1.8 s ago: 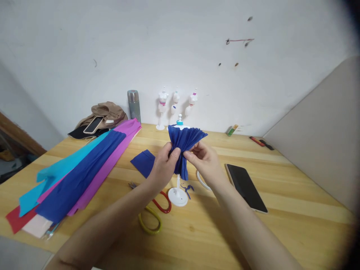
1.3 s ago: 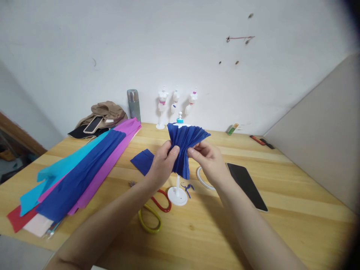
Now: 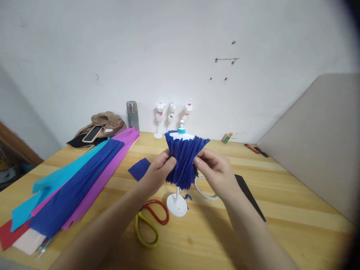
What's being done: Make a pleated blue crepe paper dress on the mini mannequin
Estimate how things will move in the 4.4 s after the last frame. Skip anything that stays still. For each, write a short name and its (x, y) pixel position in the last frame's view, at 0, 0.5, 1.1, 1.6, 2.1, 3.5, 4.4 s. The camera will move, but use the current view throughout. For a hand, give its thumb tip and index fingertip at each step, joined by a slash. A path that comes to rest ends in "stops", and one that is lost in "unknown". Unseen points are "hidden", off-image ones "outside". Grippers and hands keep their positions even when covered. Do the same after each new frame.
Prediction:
pleated blue crepe paper: (183, 159) (183, 158) (177, 157) (179, 159) (181, 158) (186, 162) (194, 177)
white mini mannequin with teal collar: (180, 167) (177, 167) (173, 176) (173, 177) (177, 175) (182, 171) (186, 182)
right hand: (191, 157)/(191, 163) (194, 152)/(188, 160) (188, 156)/(183, 151) (184, 159)/(183, 158) (185, 159)/(186, 157) (188, 164)/(187, 157) (196, 181)/(187, 169)

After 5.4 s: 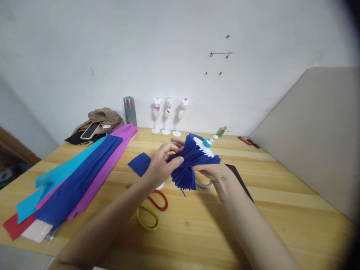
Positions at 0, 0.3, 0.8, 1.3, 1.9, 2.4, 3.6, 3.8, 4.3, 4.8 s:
pleated blue crepe paper: (190, 159) (186, 156) (183, 151) (177, 154) (171, 147) (172, 150) (177, 156) (179, 156) stops
white mini mannequin with teal collar: (186, 162) (182, 159) (182, 156) (185, 171) (181, 162) (181, 162) (182, 166) stops
left hand: (182, 158)/(179, 155) (176, 153)/(181, 143) (183, 157)/(187, 146) (183, 155)/(186, 157) (176, 147)/(180, 150) (174, 147)/(179, 145) (179, 150)/(184, 151) (180, 151)/(186, 150) stops
right hand: (190, 168)/(176, 141) (181, 161)/(179, 145) (177, 154)/(180, 146) (176, 150)/(176, 153) (173, 167)/(183, 167) (181, 159)/(189, 167) (182, 154)/(187, 162) (183, 153)/(186, 158) stops

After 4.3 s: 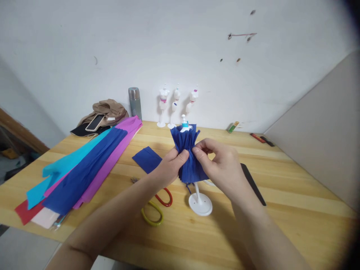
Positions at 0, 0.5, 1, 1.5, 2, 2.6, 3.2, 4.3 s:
left hand: (192, 148)/(198, 145) (190, 148)/(197, 146) (194, 151)/(199, 150) (185, 147)/(195, 145) (186, 148)/(196, 147) (189, 149)/(199, 147) (192, 151)/(200, 148) (192, 154)/(200, 152)

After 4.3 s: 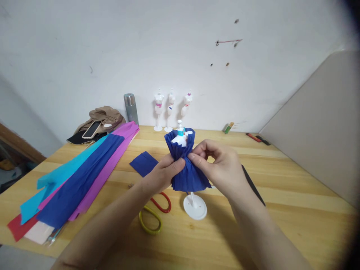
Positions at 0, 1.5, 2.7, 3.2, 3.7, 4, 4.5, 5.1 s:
pleated blue crepe paper: (185, 160) (184, 156) (172, 147) (173, 147) (181, 149) (185, 149) (186, 153) (185, 153)
white mini mannequin with teal collar: (187, 168) (182, 158) (173, 155) (174, 155) (179, 158) (182, 158) stops
left hand: (185, 159)/(195, 155) (188, 154)/(194, 149) (175, 143)/(178, 140) (178, 145)/(179, 140) (180, 147)/(186, 148) (183, 153)/(189, 148) (183, 156)/(185, 149) (182, 154)/(181, 151)
right hand: (189, 153)/(196, 159) (193, 150)/(194, 157) (186, 150)/(185, 150) (182, 153)/(172, 153) (179, 153)/(185, 157) (183, 151)/(187, 154) (186, 153)/(185, 150) (185, 155)/(183, 151)

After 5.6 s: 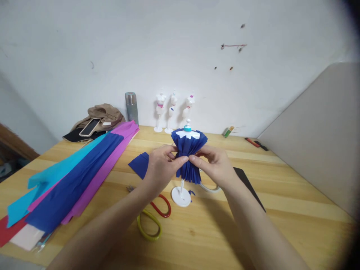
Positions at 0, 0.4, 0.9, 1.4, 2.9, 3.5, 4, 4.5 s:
left hand: (185, 157)/(182, 157) (185, 158)/(183, 156) (180, 155)/(180, 152) (177, 152)/(178, 152) (181, 160)/(179, 153) (191, 159)/(189, 136) (196, 150)/(196, 137) (190, 150)/(190, 150)
right hand: (188, 155)/(184, 154) (187, 156)/(185, 155) (190, 156)/(188, 153) (191, 153)/(189, 149) (185, 158)/(180, 152) (185, 160)/(179, 151) (182, 160)/(178, 151) (181, 161)/(177, 152)

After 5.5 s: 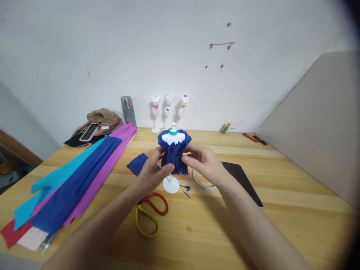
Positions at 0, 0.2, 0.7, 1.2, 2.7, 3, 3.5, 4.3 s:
right hand: (180, 157)/(173, 150) (181, 155)/(174, 151) (182, 154)/(181, 153) (180, 155)/(177, 154) (173, 160)/(175, 158) (174, 160)/(174, 157) (175, 157)/(175, 155) (176, 158)/(177, 155)

